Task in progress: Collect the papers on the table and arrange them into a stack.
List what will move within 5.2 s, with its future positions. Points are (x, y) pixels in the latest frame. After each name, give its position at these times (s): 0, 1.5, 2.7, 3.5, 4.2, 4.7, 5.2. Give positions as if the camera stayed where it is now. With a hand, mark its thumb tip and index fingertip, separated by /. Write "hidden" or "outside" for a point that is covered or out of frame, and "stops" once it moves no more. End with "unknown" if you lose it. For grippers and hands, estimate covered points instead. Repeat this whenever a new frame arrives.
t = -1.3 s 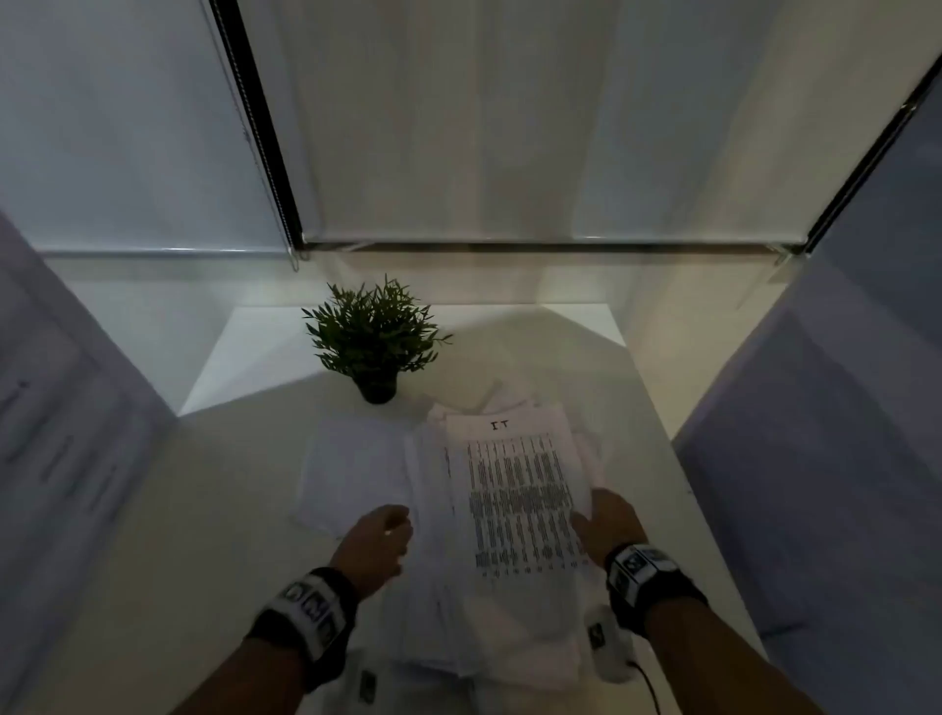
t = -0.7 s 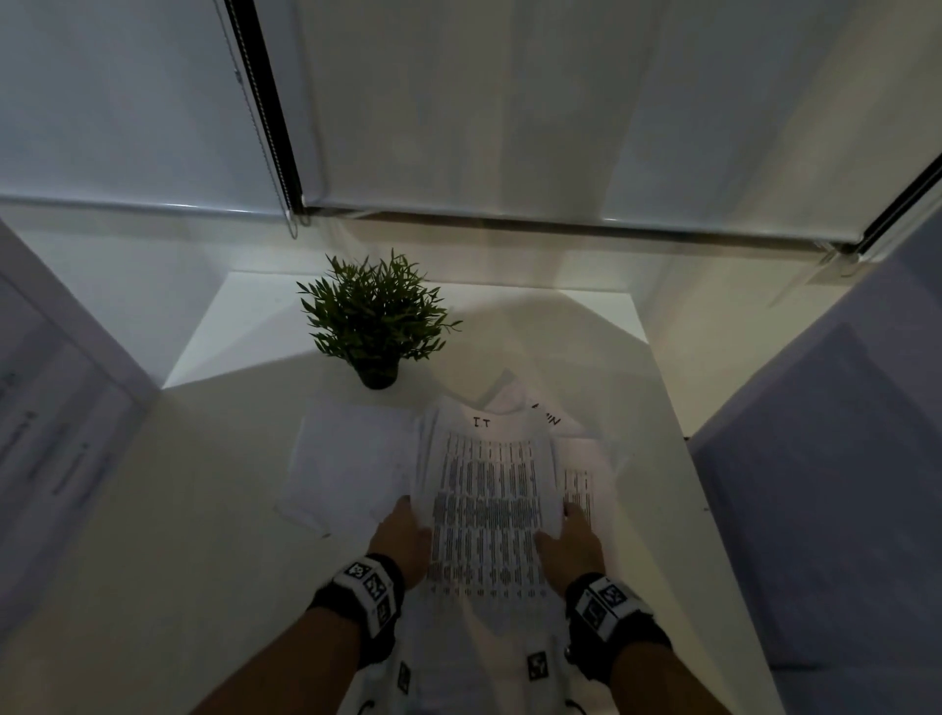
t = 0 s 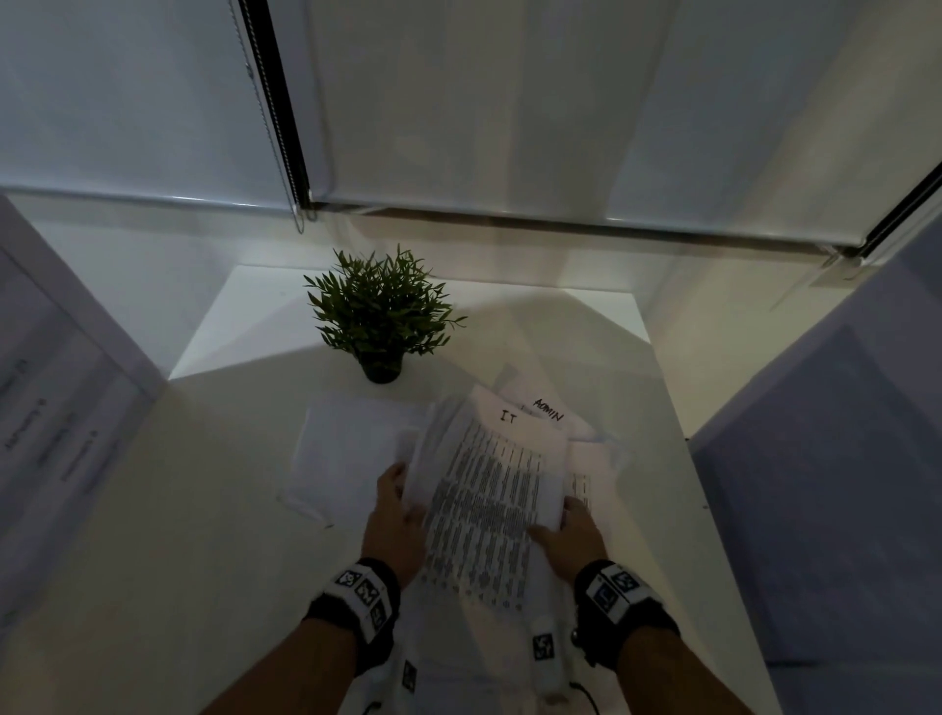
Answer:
stack of printed papers: (486, 523) (386, 466) (296, 552) (330, 569) (398, 588) (423, 580) (404, 580)
left hand: (421, 509)/(409, 464) (333, 466)/(329, 463) (249, 545)/(248, 543) (283, 556)/(274, 561) (280, 561)/(292, 544) (299, 564)/(293, 540) (309, 543)/(287, 544)
right hand: (526, 524)/(552, 500) (552, 548)/(618, 534) (546, 530)/(563, 526) (567, 421)/(570, 406) (463, 535)/(471, 507) (512, 531)/(520, 509) (435, 568)/(484, 498)

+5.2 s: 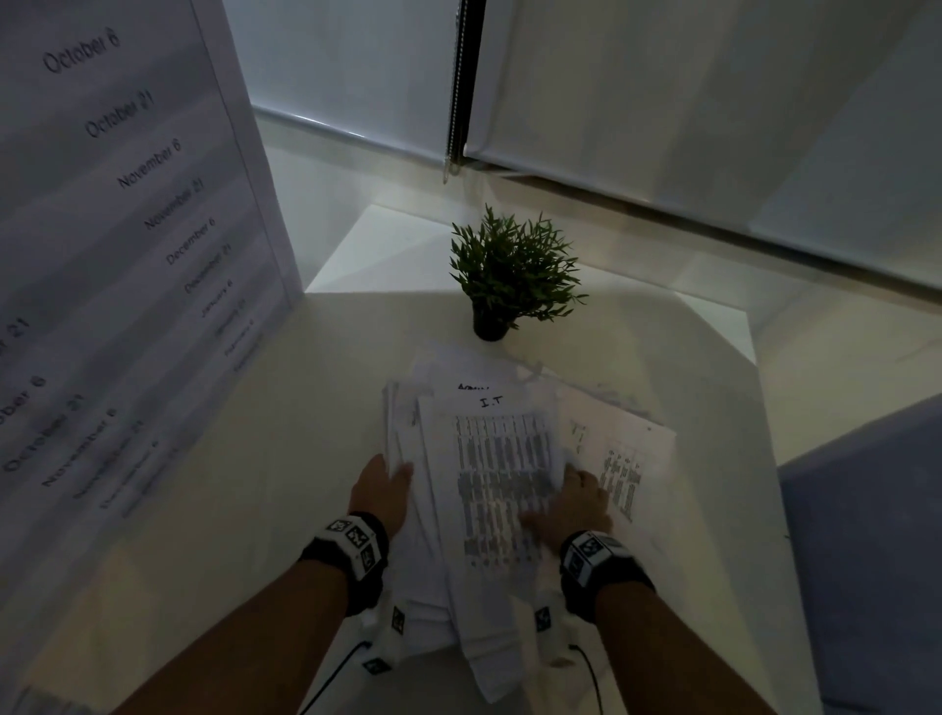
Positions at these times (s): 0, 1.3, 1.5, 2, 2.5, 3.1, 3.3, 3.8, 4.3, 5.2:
stack of printed papers: (486, 516) (491, 523) (493, 504) (434, 478) (423, 480) (458, 499) (443, 498) (432, 484) (426, 483) (421, 485)
left hand: (412, 460)/(386, 457) (402, 475)/(390, 463) (398, 491)/(395, 464) (377, 464)/(375, 441) (363, 473)/(358, 452) (382, 484)/(391, 486) (391, 479)/(369, 463) (373, 467)/(362, 445) (366, 469)/(355, 448) (362, 468)/(351, 444)
right hand: (517, 513)/(569, 466) (556, 495)/(571, 512) (588, 483)/(593, 496) (535, 495)/(590, 454) (606, 485)/(620, 486) (514, 504)/(533, 481) (542, 482)/(594, 479) (601, 522)/(649, 530) (606, 502)/(628, 503) (714, 427)/(719, 443)

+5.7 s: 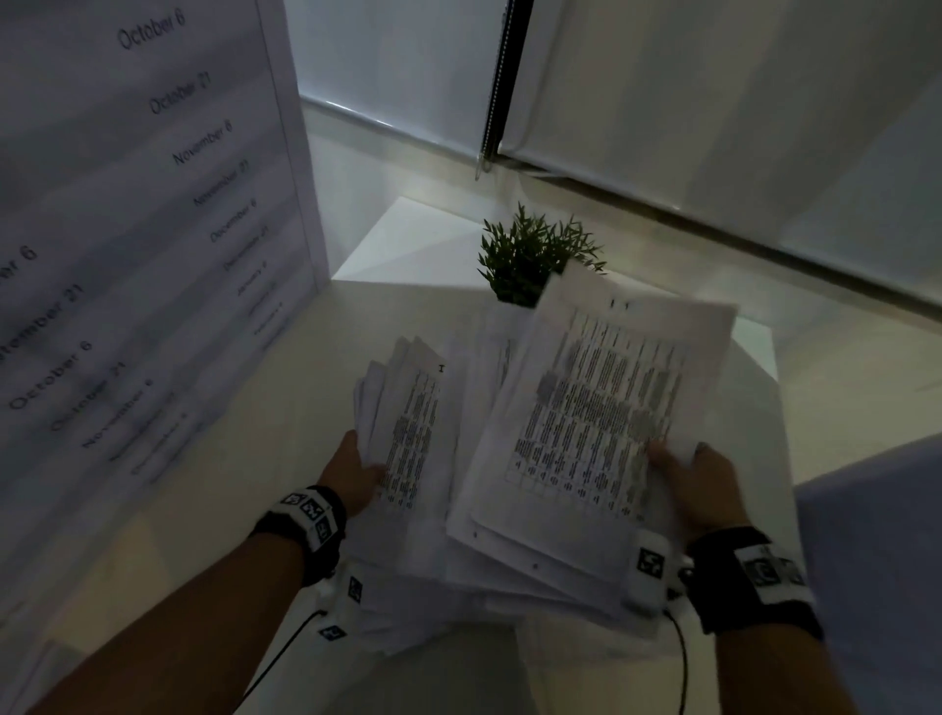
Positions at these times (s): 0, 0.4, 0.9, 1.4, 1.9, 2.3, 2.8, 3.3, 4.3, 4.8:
stack of printed papers: (417, 479) (488, 480) (445, 488) (443, 401) (417, 397) (415, 389) (418, 407) (415, 390) (391, 440) (404, 452)
left hand: (387, 462)/(375, 438) (387, 436)/(367, 432) (401, 453)/(377, 441) (352, 404)/(348, 379) (347, 381)/(336, 368) (346, 376)/(329, 378) (370, 418)/(359, 391) (361, 384)/(354, 397) (352, 430)/(347, 431) (363, 442)/(356, 443)
right hand: (651, 444)/(656, 447) (551, 473)/(567, 464) (513, 478)/(542, 449) (524, 388)/(547, 359) (489, 382)/(509, 361) (479, 377)/(507, 351) (459, 405)/(477, 382) (586, 498)/(667, 512) (546, 517)/(636, 523) (640, 525)/(634, 527)

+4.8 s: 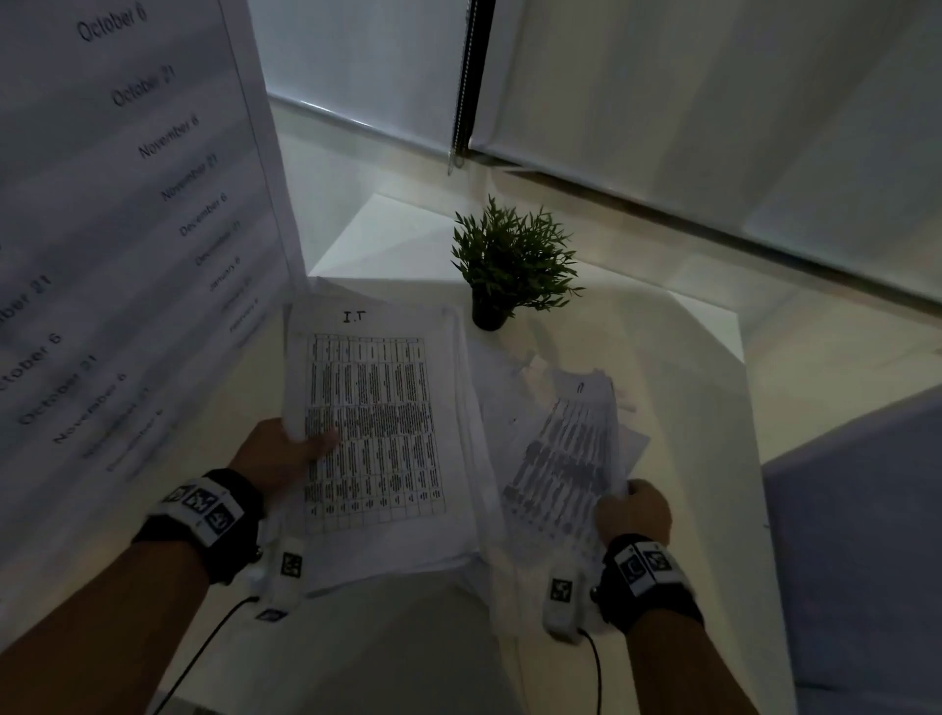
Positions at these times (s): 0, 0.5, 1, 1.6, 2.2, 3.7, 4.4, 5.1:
stack of printed papers: (383, 439) (382, 501) (438, 481) (421, 486) (410, 487) (412, 489) (400, 492) (390, 498)
left hand: (342, 430)/(336, 433) (364, 473)/(355, 488) (350, 458)/(334, 457) (356, 466)/(340, 446) (347, 465)/(332, 441) (363, 442)/(340, 447) (345, 455)/(332, 448) (344, 458)/(337, 468)
right hand: (614, 500)/(609, 503) (581, 419)/(601, 387) (526, 455)/(530, 429) (559, 494)/(620, 522) (580, 463)/(587, 463) (459, 449)/(481, 413) (549, 472)/(584, 479) (574, 419)/(588, 413)

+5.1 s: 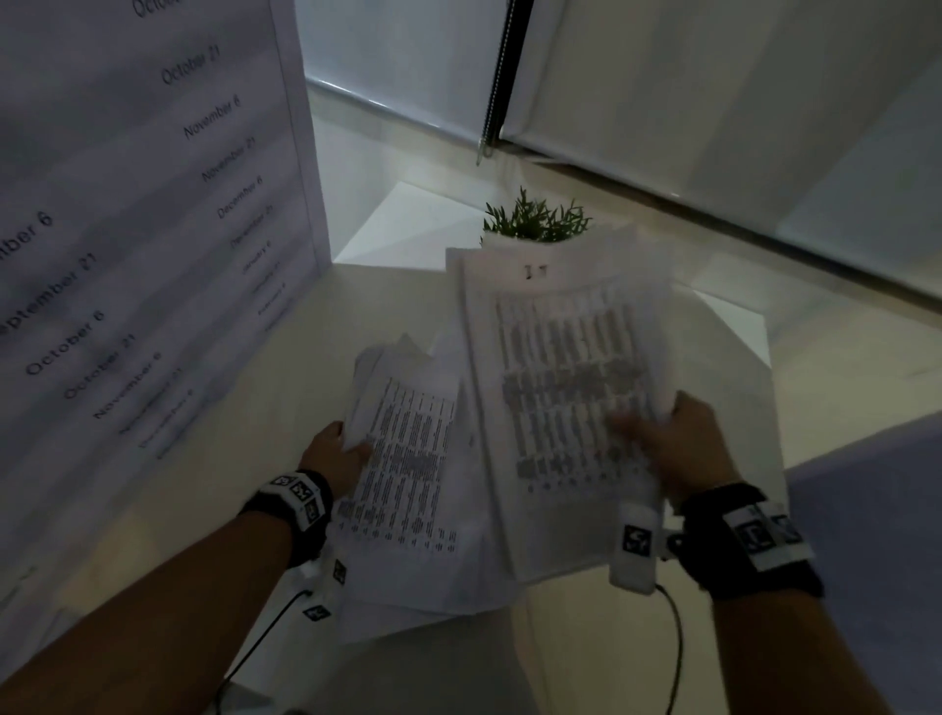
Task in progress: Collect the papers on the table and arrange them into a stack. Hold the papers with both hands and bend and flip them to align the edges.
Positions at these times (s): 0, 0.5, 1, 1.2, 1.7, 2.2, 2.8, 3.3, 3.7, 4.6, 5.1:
stack of printed papers: (412, 486) (435, 477) (429, 474) (432, 478) (431, 502) (440, 451) (466, 404) (447, 404) (445, 411) (466, 407) (479, 423)
left hand: (368, 444)/(361, 454) (365, 429)/(349, 434) (380, 424)/(346, 416) (379, 430)/(368, 431) (389, 439)/(360, 435) (395, 420)/(387, 393) (427, 385)/(391, 336) (358, 301)/(365, 306) (347, 307)/(352, 317) (410, 375)/(396, 328) (429, 369)/(419, 358)
right hand: (606, 417)/(621, 411) (513, 491)/(520, 472) (477, 453)/(502, 415) (490, 454)/(506, 414) (476, 455)/(523, 425) (489, 445)/(527, 408) (527, 394)/(560, 371) (534, 364)/(577, 320) (559, 340)/(565, 348) (557, 382)/(594, 349) (539, 399)/(574, 369)

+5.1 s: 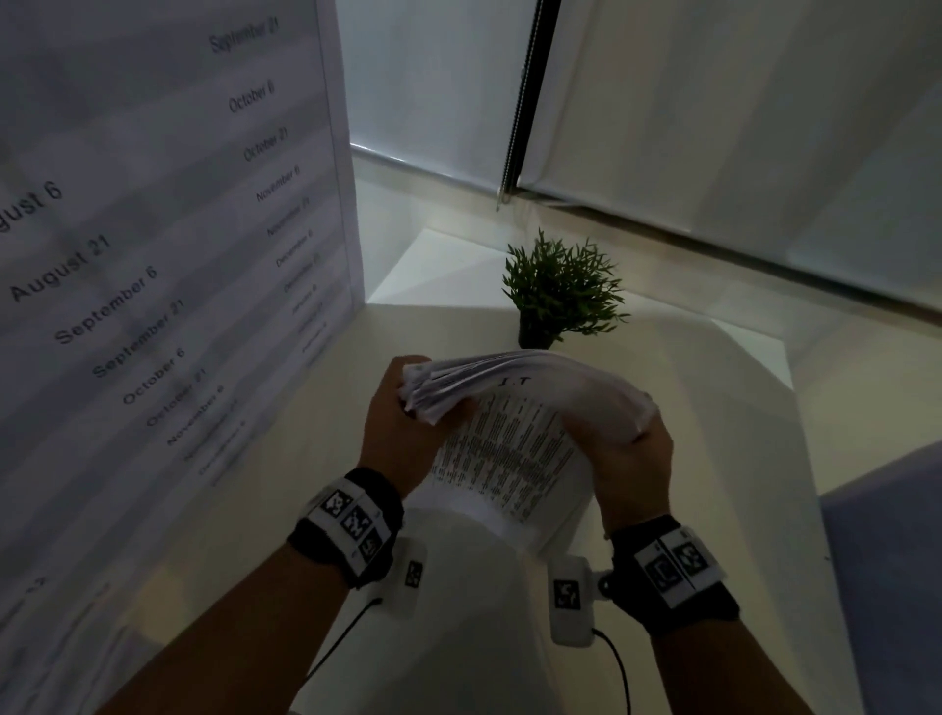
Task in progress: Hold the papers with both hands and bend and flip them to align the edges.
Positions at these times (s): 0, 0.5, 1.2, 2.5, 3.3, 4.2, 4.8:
left hand: (465, 392)/(457, 381) (443, 351)/(446, 353) (472, 379)/(451, 358) (479, 373)/(466, 351) (483, 371)/(461, 347) (448, 340)/(443, 324) (478, 426)/(472, 391)
right hand: (566, 417)/(597, 388) (599, 375)/(602, 369) (574, 383)/(591, 383) (651, 382)/(631, 372) (592, 411)/(623, 383) (620, 362)/(633, 352) (606, 401)/(641, 380)

